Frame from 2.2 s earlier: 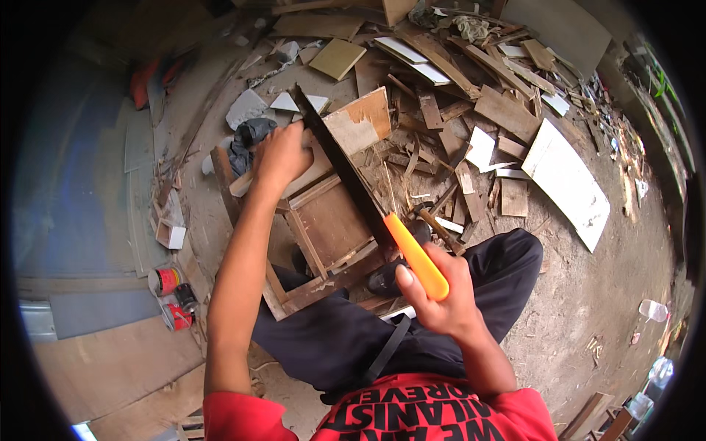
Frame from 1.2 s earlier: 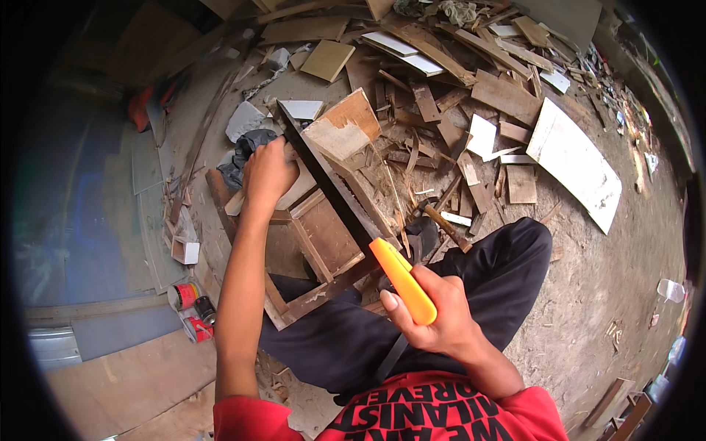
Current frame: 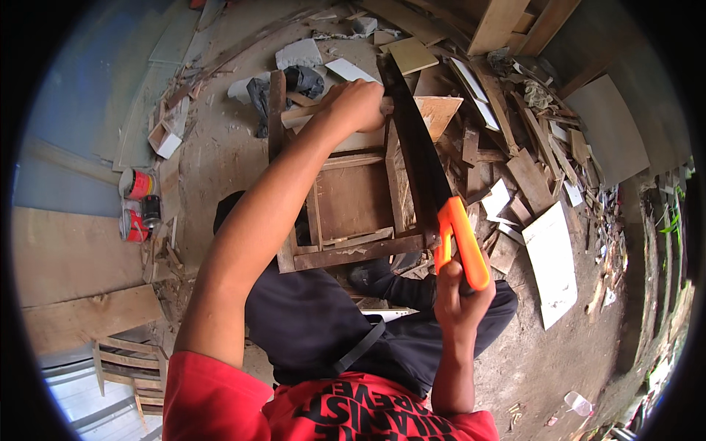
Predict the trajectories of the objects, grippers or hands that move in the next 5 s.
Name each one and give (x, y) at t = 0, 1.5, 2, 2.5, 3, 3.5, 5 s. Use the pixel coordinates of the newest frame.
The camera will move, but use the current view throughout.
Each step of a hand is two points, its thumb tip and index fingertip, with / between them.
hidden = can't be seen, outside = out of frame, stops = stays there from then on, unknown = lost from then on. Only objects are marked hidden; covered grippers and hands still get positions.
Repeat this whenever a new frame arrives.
hand saw with orange handle: (432, 182) (442, 195) (490, 221) (474, 224) (467, 213) hidden (474, 205)
small wooden chair frame: (351, 171) (354, 169) (359, 150) (315, 129) (297, 115) (351, 173) (352, 145)
left hand: (370, 112)/(369, 104) (371, 109)/(369, 101) (370, 91)/(367, 76) (312, 80)/(282, 68) (222, 77)/(214, 90) (292, 148)/(297, 167) (292, 149)/(304, 160)
right hand: (444, 262)/(453, 265) (461, 274)/(463, 275) (468, 273)/(467, 274) (462, 254)/(463, 258) (443, 240)/(451, 240) (450, 177)/(430, 173) (398, 149)/(403, 155)

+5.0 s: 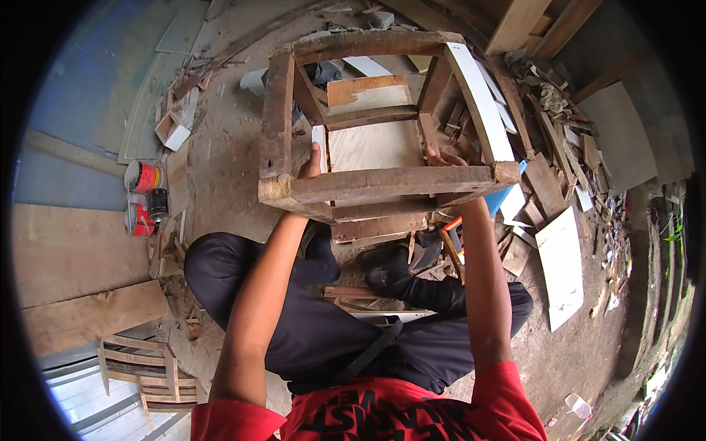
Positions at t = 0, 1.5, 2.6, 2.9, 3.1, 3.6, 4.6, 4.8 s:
small wooden chair frame: (381, 143) (381, 169) (378, 159) (365, 167) (366, 179) (358, 207) (358, 229) (356, 234)
left hand: (319, 145)/(328, 157) (226, 169)/(265, 151) (256, 197)/(248, 176) (208, 148)/(239, 137) (230, 128)/(261, 133) (220, 157)/(251, 181) (285, 234)/(262, 199) (349, 248)/(355, 248)
right hand: (428, 151)/(430, 157) (512, 182)/(477, 169) (447, 197)/(446, 179) (404, 289)/(397, 248) (468, 240)/(458, 241) (462, 178)/(466, 192) (466, 197)/(474, 212) (469, 187)/(486, 184)

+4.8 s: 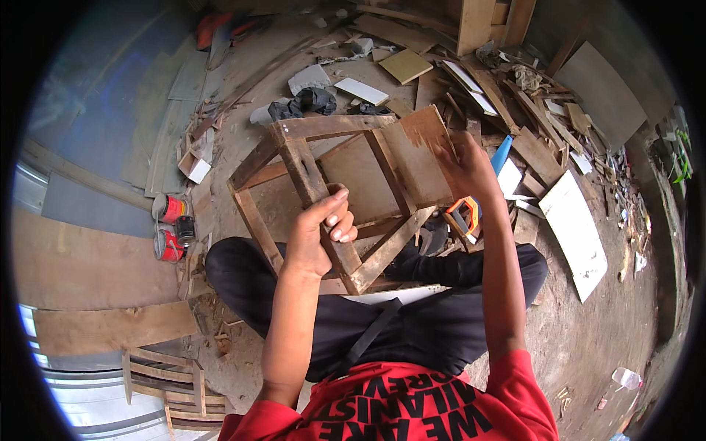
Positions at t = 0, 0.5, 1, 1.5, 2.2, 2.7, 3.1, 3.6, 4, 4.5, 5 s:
small wooden chair frame: (347, 193) (348, 201) (354, 200) (355, 157) (368, 132) (366, 131) (371, 140) (391, 144) (372, 138) (362, 137) (369, 139)
left hand: (337, 189)/(342, 192) (373, 206)/(367, 216) (387, 197)/(374, 210) (370, 97)/(356, 109) (388, 120)/(369, 115) (331, 115)/(325, 107) (354, 211)/(338, 206) (361, 213)/(357, 209) (348, 207)/(347, 201) stops
right hand: (436, 148)/(453, 145) (432, 140)/(456, 143) (438, 144)/(453, 147) (450, 139)/(446, 147) (409, 202)/(409, 200) (444, 201)/(430, 203) (430, 194)/(419, 198) (433, 206)/(421, 206) (426, 209)/(416, 204) (415, 210)/(407, 206) (412, 215)/(403, 212)

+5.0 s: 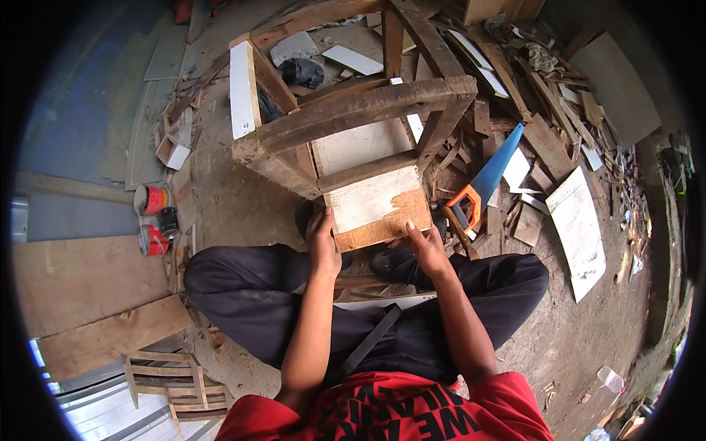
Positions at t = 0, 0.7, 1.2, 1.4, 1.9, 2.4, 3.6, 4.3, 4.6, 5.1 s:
hand saw with orange handle: (488, 179) (488, 179) (488, 179) (488, 179) (488, 179) (488, 179) (488, 179) (494, 185) (496, 181) (521, 175)
left hand: (327, 209)/(334, 201) (325, 208)/(331, 201) (327, 210)/(333, 205) (328, 210)/(335, 204) (327, 211)/(332, 201) (312, 214)/(307, 209) (368, 173)/(358, 157) (357, 182)/(357, 167) (350, 195)/(354, 178) (364, 177)/(355, 162)
right hand: (408, 222)/(398, 216) (407, 227)/(392, 230) (406, 228)/(390, 232) (406, 228)/(391, 233) (403, 226)/(393, 229) (406, 225)/(401, 216) (446, 209)/(463, 206) (447, 209)/(457, 208) (449, 205)/(461, 201) (475, 177)/(479, 184)

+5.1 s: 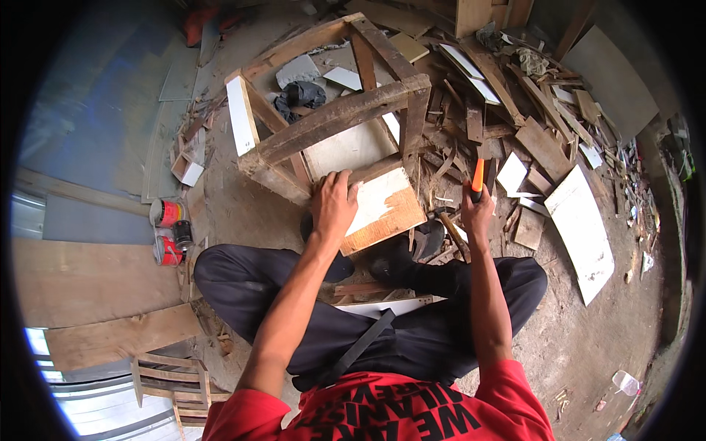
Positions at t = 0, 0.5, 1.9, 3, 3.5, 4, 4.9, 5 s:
hand saw with orange handle: (480, 160) (462, 214) (431, 138) (418, 141) (420, 125) (423, 99) (447, 131) (500, 76)
small wooden chair frame: (340, 138) (329, 139) (324, 179) (331, 216) (330, 229) (320, 131) (332, 153) (331, 154)
left hand: (355, 184)/(347, 172) (329, 151)/(302, 122) (345, 196)/(331, 188) (235, 182)/(223, 184) (172, 239)/(222, 249) (300, 231)/(289, 206) (342, 121)/(318, 87) (350, 118)/(327, 93)
right hand: (464, 180)/(470, 187) (415, 204)/(425, 203) (429, 139)/(440, 144) (428, 154)/(432, 157) (448, 128)/(445, 135) (465, 107)/(449, 128) (470, 257)/(457, 254) (470, 272)/(454, 267)

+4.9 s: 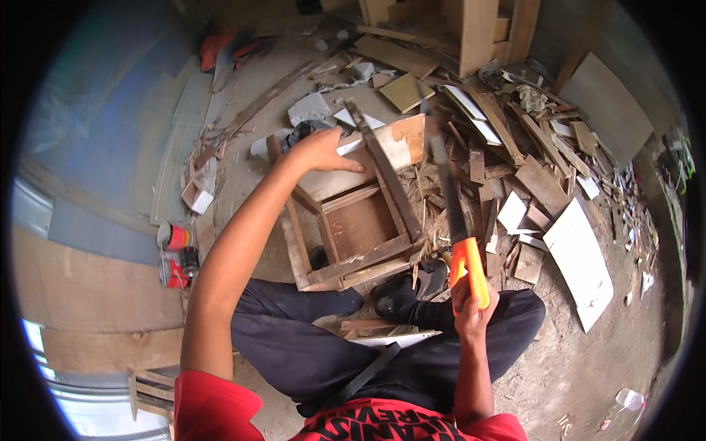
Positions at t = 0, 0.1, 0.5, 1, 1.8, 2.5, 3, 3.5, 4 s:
hand saw with orange handle: (458, 226) (446, 224) (418, 219) (408, 214) (403, 194) (400, 184) (403, 198) (413, 209) (412, 212)
left hand: (358, 169)/(335, 133) (365, 166)/(343, 139) (346, 154)/(339, 143) (342, 154)/(339, 145) (346, 154)/(343, 145) (345, 155)/(341, 145) (344, 153)/(340, 144) stops
right hand: (472, 295)/(460, 293) (472, 309)/(458, 304) (458, 307)/(453, 309) (437, 299)/(437, 290) (428, 262)/(434, 269) (425, 251)/(427, 256) (425, 266)/(427, 267) (436, 277)/(437, 277) (432, 304)/(457, 267)

